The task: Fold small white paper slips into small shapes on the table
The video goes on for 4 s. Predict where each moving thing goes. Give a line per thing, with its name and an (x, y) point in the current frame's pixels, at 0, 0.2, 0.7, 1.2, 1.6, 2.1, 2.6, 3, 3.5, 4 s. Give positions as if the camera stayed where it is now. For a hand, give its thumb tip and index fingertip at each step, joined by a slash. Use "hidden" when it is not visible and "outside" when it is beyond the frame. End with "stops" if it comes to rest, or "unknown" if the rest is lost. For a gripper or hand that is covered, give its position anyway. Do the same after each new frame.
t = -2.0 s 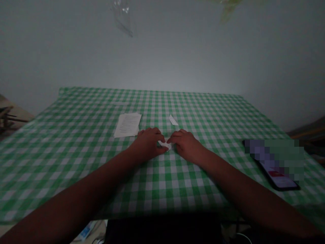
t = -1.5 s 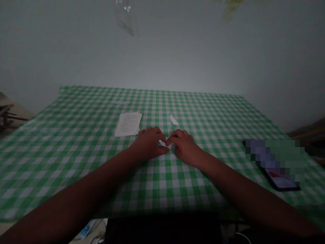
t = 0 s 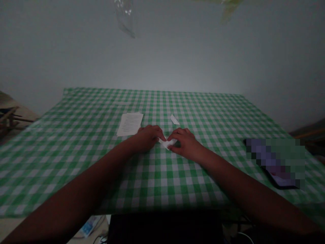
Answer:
left hand: (156, 139)/(165, 141) (157, 141)/(165, 142) (167, 148)/(166, 142) (158, 141)/(166, 142) (158, 142)/(165, 142) (169, 150)/(167, 142) (158, 141)/(165, 144) (161, 142)/(166, 145) (165, 144)/(167, 144) (164, 155)/(170, 148)
right hand: (169, 148)/(167, 141) (171, 148)/(167, 141) (174, 147)/(169, 142) (175, 147)/(167, 141) (175, 146)/(167, 141) (174, 146)/(169, 142) (172, 147)/(167, 147) (174, 146)/(168, 144) (171, 153)/(167, 148) (172, 154)/(169, 148)

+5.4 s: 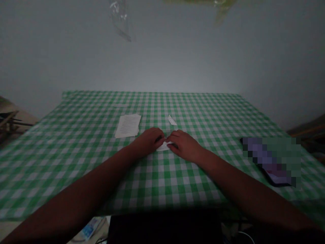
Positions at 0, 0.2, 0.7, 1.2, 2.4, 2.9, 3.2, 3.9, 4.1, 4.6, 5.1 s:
small folded white paper slip: (164, 146) (164, 144) (164, 143) (163, 140) (162, 138) (163, 140) (164, 140) (164, 142) stops
left hand: (165, 141)/(163, 141) (166, 145)/(164, 142) (164, 140)/(162, 142) (161, 139)/(164, 137) (161, 140)/(164, 134) (155, 141)/(162, 134) (155, 143)/(163, 138) (164, 144)/(167, 139) (164, 144)/(166, 139) (165, 144)/(166, 139) (162, 143)/(166, 139)
right hand: (169, 145)/(166, 144) (168, 144)/(166, 143) (167, 143)/(167, 144) (169, 148)/(163, 142) (169, 148)/(162, 142) (176, 143)/(173, 138) (176, 143)/(172, 139) (168, 142)/(170, 139) (172, 140)/(173, 139) (177, 137)/(177, 136) (174, 139)/(174, 139)

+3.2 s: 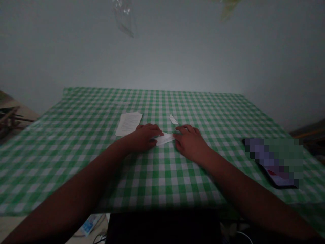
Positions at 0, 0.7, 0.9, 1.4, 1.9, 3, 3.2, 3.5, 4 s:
small folded white paper slip: (165, 139) (165, 141) (166, 141) (167, 141) (167, 142) (165, 140) (165, 141) (163, 144) (163, 146)
left hand: (156, 142)/(163, 136) (165, 143)/(167, 138) (164, 142)/(167, 138) (166, 143)/(167, 137) (163, 142)/(167, 138) (163, 145)/(170, 137) (165, 142)/(170, 139) (165, 141)/(168, 139) (167, 147)/(169, 141)
right hand: (177, 142)/(173, 138) (169, 141)/(171, 138) (172, 139)/(174, 138) (178, 136)/(178, 135) (174, 138)/(175, 139) (171, 140)/(171, 137) stops

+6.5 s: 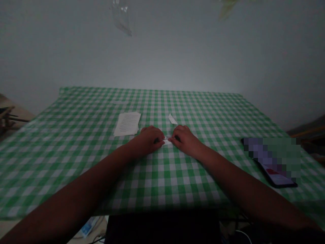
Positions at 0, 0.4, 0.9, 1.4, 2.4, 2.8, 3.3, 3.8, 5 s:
small folded white paper slip: (166, 141) (163, 137) (161, 137) (161, 137) (165, 139) (165, 137) (161, 134) stops
left hand: (163, 143)/(162, 144) (161, 136)/(159, 138) (159, 139)/(161, 138) (160, 140)/(160, 140) (162, 141)/(160, 143) (161, 139)/(159, 142) (159, 138)/(158, 137) stops
right hand: (169, 140)/(173, 141) (168, 140)/(163, 138) (168, 145)/(159, 137) (167, 145)/(160, 136) (168, 136)/(174, 138) (170, 134)/(169, 136) (166, 149)/(159, 138) (165, 149)/(159, 140) (167, 148)/(160, 141)

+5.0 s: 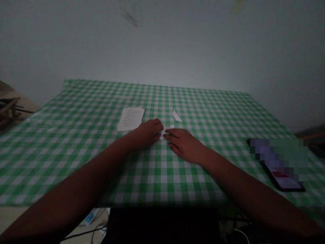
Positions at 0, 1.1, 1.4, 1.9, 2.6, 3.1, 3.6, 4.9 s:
right hand: (170, 145)/(163, 138) (173, 145)/(162, 140) (172, 145)/(161, 140) (178, 139)/(168, 133) (172, 145)/(165, 137) (180, 138)/(176, 132) (175, 140)/(169, 133) (178, 132)/(177, 134)

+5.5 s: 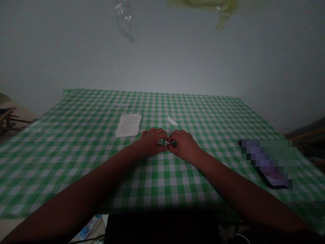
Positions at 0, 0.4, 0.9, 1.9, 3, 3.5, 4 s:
left hand: (167, 148)/(167, 142) (167, 149)/(167, 142) (166, 149)/(167, 142) (165, 150)/(167, 142) (164, 150)/(168, 137) (163, 147)/(166, 140) (163, 142)/(165, 140)
right hand: (169, 145)/(169, 143) (179, 135)/(179, 136) (173, 142)/(176, 142) (175, 140)/(178, 141) (173, 143)/(173, 139) (175, 139)/(176, 139) (175, 141)/(175, 140)

